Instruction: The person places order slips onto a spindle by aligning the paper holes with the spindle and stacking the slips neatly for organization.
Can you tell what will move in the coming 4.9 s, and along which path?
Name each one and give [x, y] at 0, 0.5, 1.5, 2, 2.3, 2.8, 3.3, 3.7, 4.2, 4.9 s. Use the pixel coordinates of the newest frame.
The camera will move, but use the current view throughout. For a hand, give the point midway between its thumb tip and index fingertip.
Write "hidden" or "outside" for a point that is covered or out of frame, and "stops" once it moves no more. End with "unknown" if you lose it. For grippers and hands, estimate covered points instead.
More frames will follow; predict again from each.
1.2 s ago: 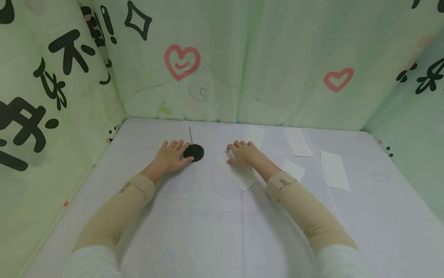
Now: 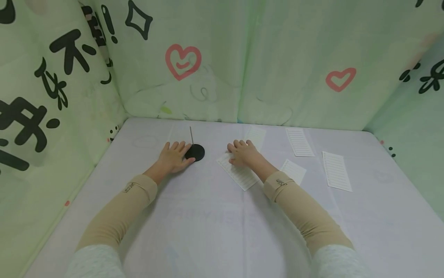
white lined order slip: [238, 171] [238, 171] [235, 166] [235, 167] [232, 168] [225, 173] [221, 175] [214, 160] [207, 147] [206, 141]
right hand: [235, 155] [234, 155] [241, 145] [240, 147] [238, 146] [230, 151] [226, 153] [227, 155] [228, 155] [227, 148]

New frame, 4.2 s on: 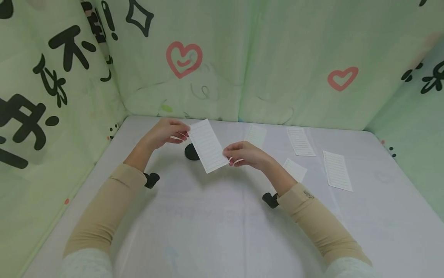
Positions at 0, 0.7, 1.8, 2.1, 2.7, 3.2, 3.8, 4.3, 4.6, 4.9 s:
white lined order slip: [208, 146] [207, 140] [206, 142] [208, 148] [208, 158] [208, 161] stops
left hand: [196, 130] [196, 124] [196, 127] [196, 134] [198, 144] [199, 147] stops
right hand: [229, 154] [228, 147] [226, 151] [228, 153] [227, 164] [227, 168] [227, 169] [228, 168] [233, 156] [247, 138]

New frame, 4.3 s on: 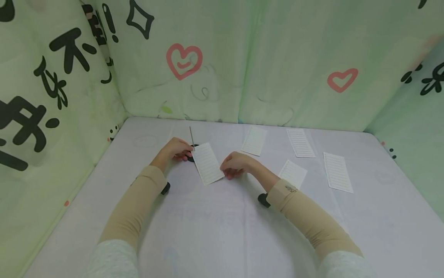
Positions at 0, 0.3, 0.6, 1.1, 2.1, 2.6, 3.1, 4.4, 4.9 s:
white lined order slip: [255, 142] [255, 142] [255, 142] [255, 142] [255, 142] [252, 139] [251, 140] [249, 140] [244, 140]
right hand: [228, 169] [233, 157] [247, 139] [261, 131] [269, 133] [268, 135] [268, 135] [264, 131] [261, 132]

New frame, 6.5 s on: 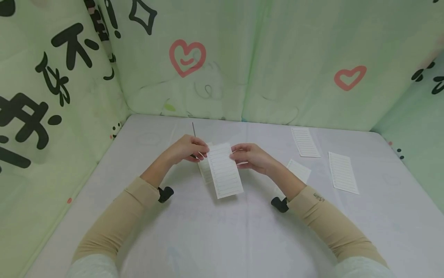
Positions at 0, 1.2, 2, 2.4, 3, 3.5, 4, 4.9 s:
white lined order slip: [224, 170] [206, 138] [207, 139] [207, 139] [207, 139] [207, 139] [209, 148] [209, 159]
left hand: [215, 150] [196, 121] [198, 121] [198, 121] [200, 122] [200, 122] [200, 133] [201, 146]
right hand: [236, 154] [226, 150] [226, 150] [226, 151] [225, 151] [225, 151] [228, 158] [228, 169]

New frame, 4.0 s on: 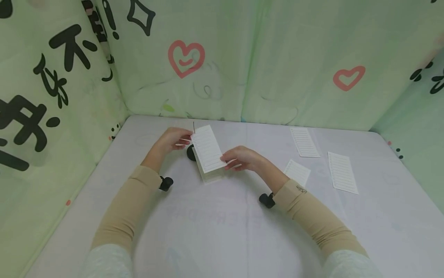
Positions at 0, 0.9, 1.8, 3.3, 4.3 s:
white lined order slip: [208, 149] [209, 160] [209, 162] [209, 166] [209, 166]
left hand: [199, 134] [200, 147] stops
right hand: [227, 159] [228, 169] [228, 173] [272, 162] [310, 170]

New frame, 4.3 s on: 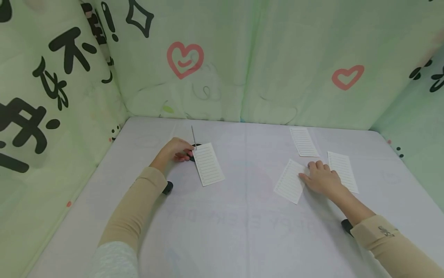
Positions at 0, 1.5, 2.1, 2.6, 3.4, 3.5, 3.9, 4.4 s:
white lined order slip: [291, 181] [294, 183] [285, 174] [267, 161] [233, 174] [230, 178] [224, 186] [222, 184]
left hand: [200, 150] [200, 149] [200, 149] [198, 149] [207, 150] [212, 151] [222, 158] [220, 162]
right hand: [310, 170] [309, 169] [303, 162] [286, 151] [250, 159] [246, 162] [237, 168] [235, 168]

